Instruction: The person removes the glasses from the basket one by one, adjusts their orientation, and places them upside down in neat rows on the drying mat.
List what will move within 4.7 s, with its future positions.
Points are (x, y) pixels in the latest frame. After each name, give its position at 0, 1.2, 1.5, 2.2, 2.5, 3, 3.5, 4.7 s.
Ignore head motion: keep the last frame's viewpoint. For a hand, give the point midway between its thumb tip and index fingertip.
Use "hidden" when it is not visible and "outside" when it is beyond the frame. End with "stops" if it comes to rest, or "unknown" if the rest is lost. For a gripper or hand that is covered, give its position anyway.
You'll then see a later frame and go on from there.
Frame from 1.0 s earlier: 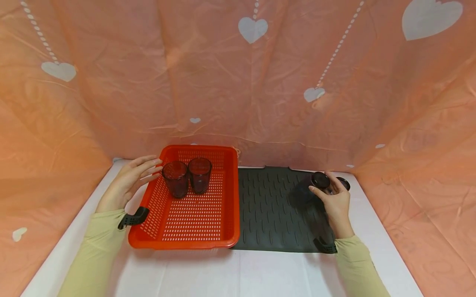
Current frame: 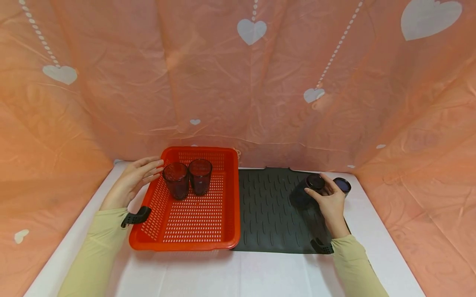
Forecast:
left hand: (156, 159) (164, 160) (165, 159) (174, 167) (174, 170) (175, 173) (175, 173) (171, 178)

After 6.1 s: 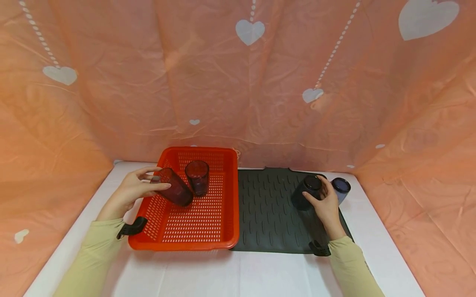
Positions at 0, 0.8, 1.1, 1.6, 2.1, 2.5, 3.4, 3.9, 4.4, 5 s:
dark translucent glass: (173, 186) (177, 179) (184, 180) (200, 179) (214, 175) (223, 173) (234, 175) (234, 175) (234, 175) (238, 176)
left hand: (161, 176) (159, 171) (166, 172) (179, 170) (192, 166) (201, 164) (211, 167) (211, 168) (213, 167) (216, 168)

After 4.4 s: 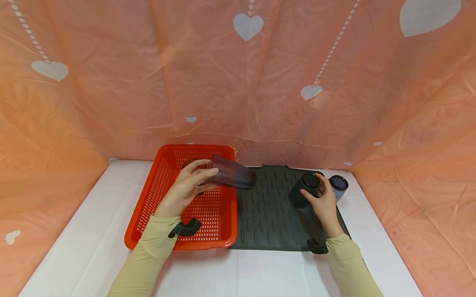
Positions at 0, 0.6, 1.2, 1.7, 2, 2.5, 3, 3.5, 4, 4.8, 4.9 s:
dark translucent glass: (232, 173) (236, 174) (239, 174) (243, 173) (245, 174) (248, 173) (251, 174) stops
left hand: (210, 166) (214, 166) (217, 166) (221, 165) (224, 165) (228, 164) (231, 165) (231, 165) (233, 166) stops
right hand: (306, 182) (306, 182) (306, 178) (308, 170) (302, 169) (287, 171) (276, 173) (273, 174) (269, 174) (266, 178) (267, 178)

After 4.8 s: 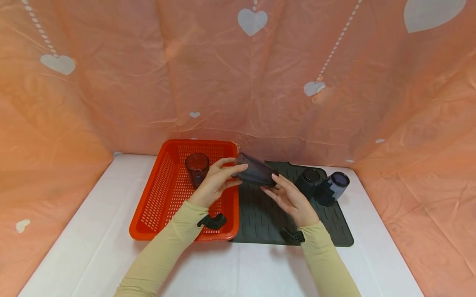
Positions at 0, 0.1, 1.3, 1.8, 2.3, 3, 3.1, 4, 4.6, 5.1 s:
dark translucent glass: (257, 171) (256, 171) (272, 172) (276, 173) (281, 176) (283, 181) (282, 182) stops
left hand: (237, 162) (238, 162) (213, 161) (195, 153) (182, 150) (173, 149) stops
right hand: (268, 174) (268, 174) (289, 166) (289, 166) (291, 167) (288, 170) (286, 171) (278, 176) stops

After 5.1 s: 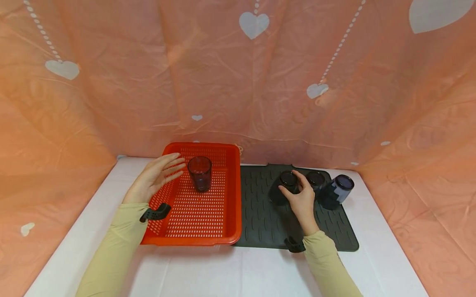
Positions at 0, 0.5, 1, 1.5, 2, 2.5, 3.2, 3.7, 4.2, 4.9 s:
left hand: (175, 154) (178, 154) (181, 154) (185, 154) (191, 157) (197, 160) (197, 165) (197, 166) (195, 167) (193, 164)

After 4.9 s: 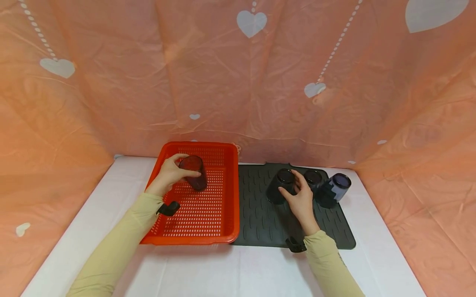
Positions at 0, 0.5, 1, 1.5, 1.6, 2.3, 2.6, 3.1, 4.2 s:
dark translucent glass: (193, 172) (198, 177) (199, 173) (199, 172) (200, 172) (207, 171) (213, 171) (218, 170) (231, 165)
left hand: (191, 163) (193, 167) (191, 165) (188, 164) (188, 164) (191, 163) (194, 165) (198, 164) (213, 159)

